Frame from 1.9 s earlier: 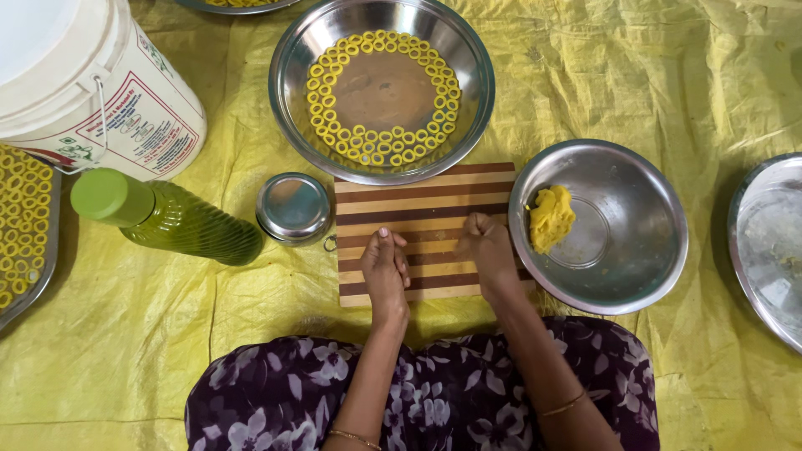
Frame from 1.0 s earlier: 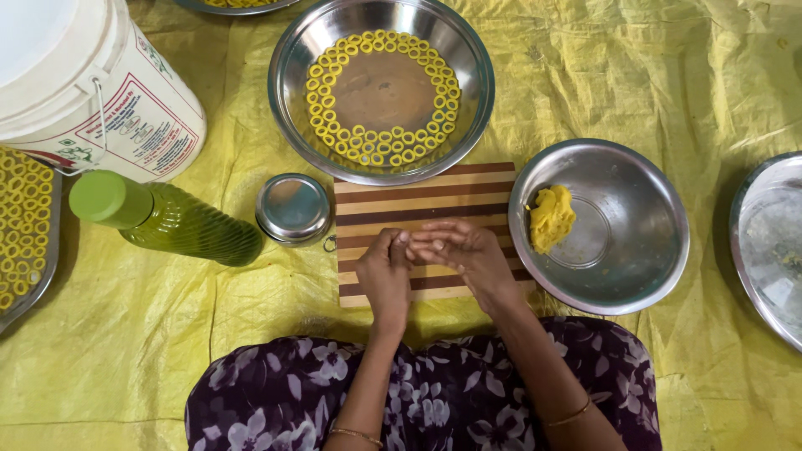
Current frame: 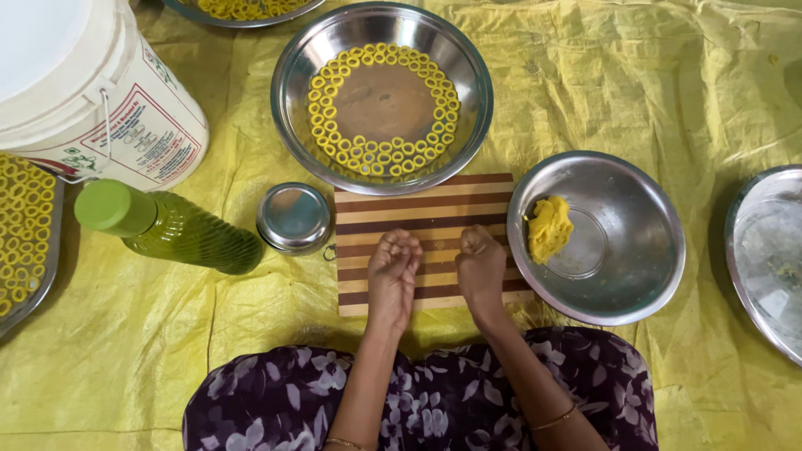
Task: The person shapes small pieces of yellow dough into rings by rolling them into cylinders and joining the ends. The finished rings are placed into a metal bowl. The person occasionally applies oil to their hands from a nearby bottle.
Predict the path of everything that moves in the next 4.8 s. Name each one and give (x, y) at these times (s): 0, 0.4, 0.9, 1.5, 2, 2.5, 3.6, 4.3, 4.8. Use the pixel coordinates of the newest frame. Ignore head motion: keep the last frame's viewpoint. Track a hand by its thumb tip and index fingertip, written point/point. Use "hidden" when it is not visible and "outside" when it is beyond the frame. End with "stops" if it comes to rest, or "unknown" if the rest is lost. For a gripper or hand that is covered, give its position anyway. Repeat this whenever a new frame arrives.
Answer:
left hand: (406, 246)/(409, 232) (332, 245)/(391, 204) (386, 243)/(411, 240) (377, 243)/(410, 234) (340, 245)/(370, 216) (295, 232)/(314, 217) (316, 233)/(333, 224) (326, 234)/(341, 224) (328, 233)/(346, 225)
right hand: (466, 259)/(478, 259) (450, 240)/(438, 240) (455, 258)/(462, 263) (416, 268)/(417, 226) (421, 263)/(432, 251) (425, 281)/(450, 247) (360, 349)/(361, 296) (354, 319)/(349, 280) (425, 237)/(447, 201)

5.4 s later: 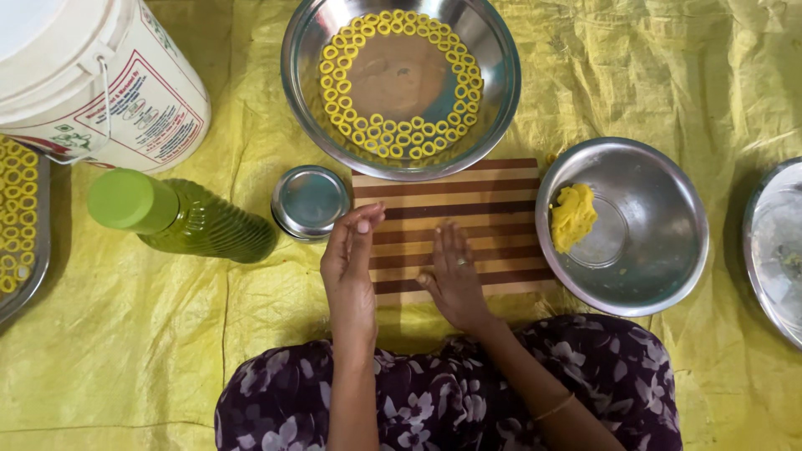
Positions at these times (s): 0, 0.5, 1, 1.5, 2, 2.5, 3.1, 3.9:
right hand: (426, 272)/(450, 230) (390, 295)/(420, 250) (386, 283)/(393, 232) (427, 252)/(455, 226) (403, 282)/(442, 242) (398, 278)/(422, 233) (414, 264)/(435, 231) (440, 267)/(429, 245)

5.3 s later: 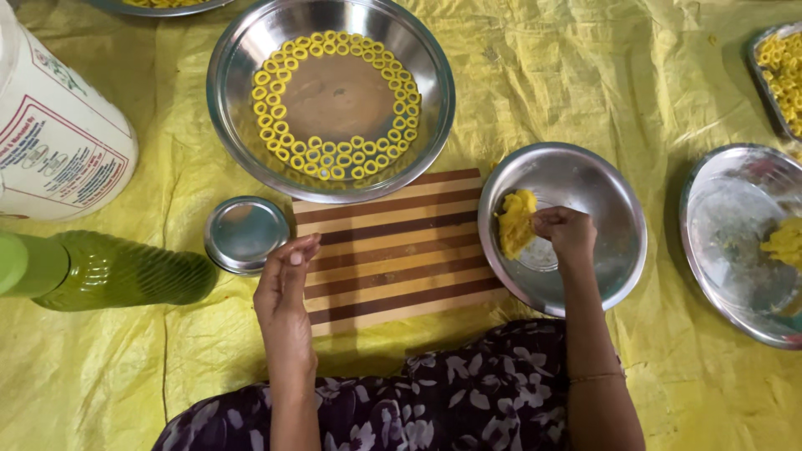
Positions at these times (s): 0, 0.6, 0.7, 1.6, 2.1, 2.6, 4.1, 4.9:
left hand: (296, 252)/(311, 241) (298, 253)/(312, 241) (297, 253)/(312, 241) (304, 249)/(317, 240) (302, 251)/(315, 242) (311, 249)/(323, 241) (310, 250)/(323, 245) (328, 243)/(333, 236)
right hand: (539, 223)/(539, 215) (520, 226)/(539, 229) (522, 226)/(538, 228) (519, 216)/(523, 191) (537, 225)/(536, 205) (524, 229)/(525, 224) (530, 229)/(522, 223) (574, 266)/(581, 252)

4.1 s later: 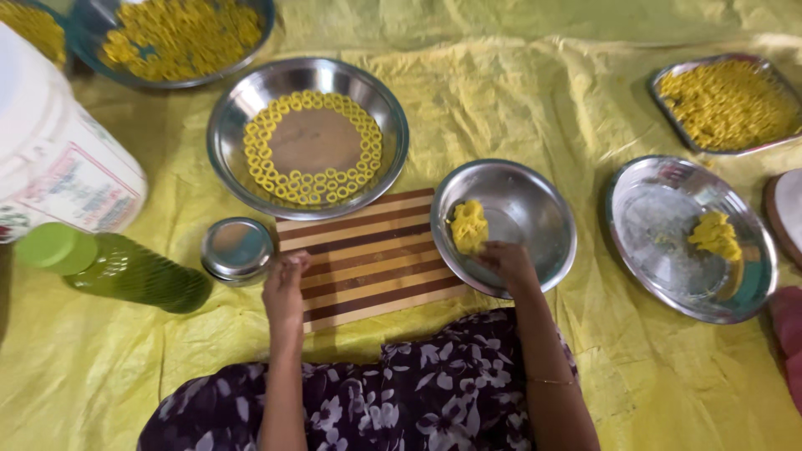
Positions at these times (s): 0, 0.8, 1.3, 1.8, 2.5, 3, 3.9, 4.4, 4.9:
small piece of yellow dough: hidden hidden hidden hidden (408, 230) (365, 220) (359, 213) (365, 216) (370, 218)
left hand: (295, 259)/(306, 257) (309, 251)/(313, 247) (314, 264)/(323, 260) (307, 263)/(315, 258) (355, 251)/(366, 253) (343, 213)/(353, 208) (353, 208)/(359, 207) (363, 215)/(362, 206) (364, 217)/(365, 208)
right hand: (486, 251)/(481, 248) (497, 255)/(503, 246) (501, 265)/(495, 258) (461, 256)/(457, 246) (403, 233)/(395, 225) (373, 220)/(366, 213) (448, 181)/(433, 178) (416, 202)/(410, 193) (372, 216)/(368, 206)

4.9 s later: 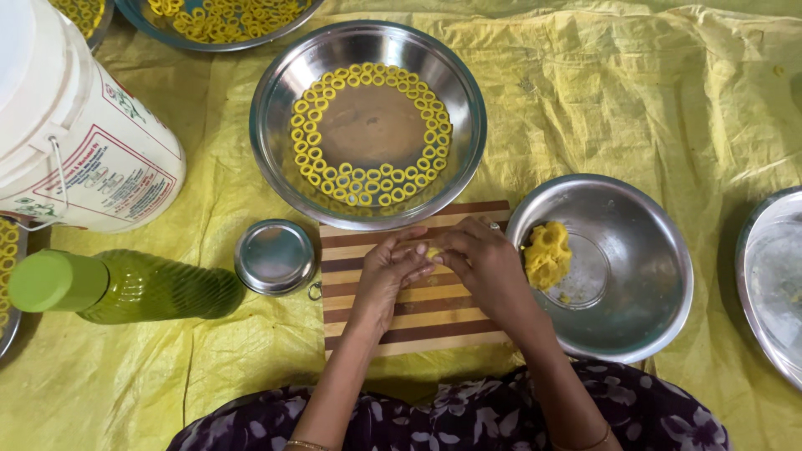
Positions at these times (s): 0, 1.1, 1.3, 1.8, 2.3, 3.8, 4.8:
left hand: (426, 248)/(426, 231) (422, 257)/(419, 232) (421, 256)/(418, 233) (421, 258)/(418, 237) (420, 259)/(417, 236) (417, 250)/(417, 228) (398, 317)/(411, 238)
right hand: (439, 258)/(434, 242) (432, 260)/(428, 239) (429, 268)/(422, 245) (427, 270)/(426, 248) (429, 267)/(425, 248) (431, 257)/(435, 240) (403, 274)/(421, 222)

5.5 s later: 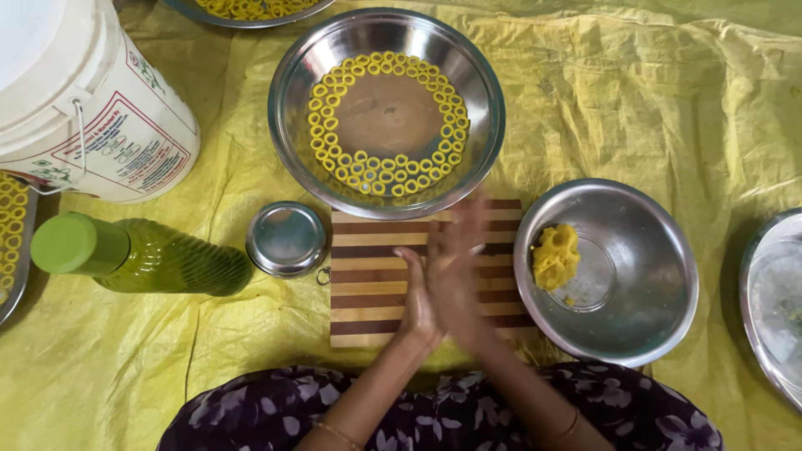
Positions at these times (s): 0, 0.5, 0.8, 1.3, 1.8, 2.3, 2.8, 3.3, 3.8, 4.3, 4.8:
small piece of yellow dough: hidden (387, 319) (414, 310) (460, 296) (454, 295) (402, 273) (437, 269) (468, 265) hidden hidden hidden
left hand: (397, 261)/(429, 226) (426, 259)/(435, 228) (403, 253)/(431, 235) (398, 240)/(475, 228) (398, 239)/(471, 234) (420, 247)/(443, 215) (408, 244)/(449, 231) (404, 241)/(472, 243) (401, 238)/(457, 223) (401, 242)/(437, 207) (410, 243)/(468, 233)
right hand: (431, 251)/(467, 198) (400, 271)/(419, 221) (418, 236)/(436, 191) (478, 218)/(488, 174) (459, 217)/(472, 174) (403, 258)/(406, 212) (431, 236)/(449, 199) (474, 209)/(487, 174) (431, 226)/(450, 196) (407, 232)/(442, 209) (444, 226)/(452, 190)

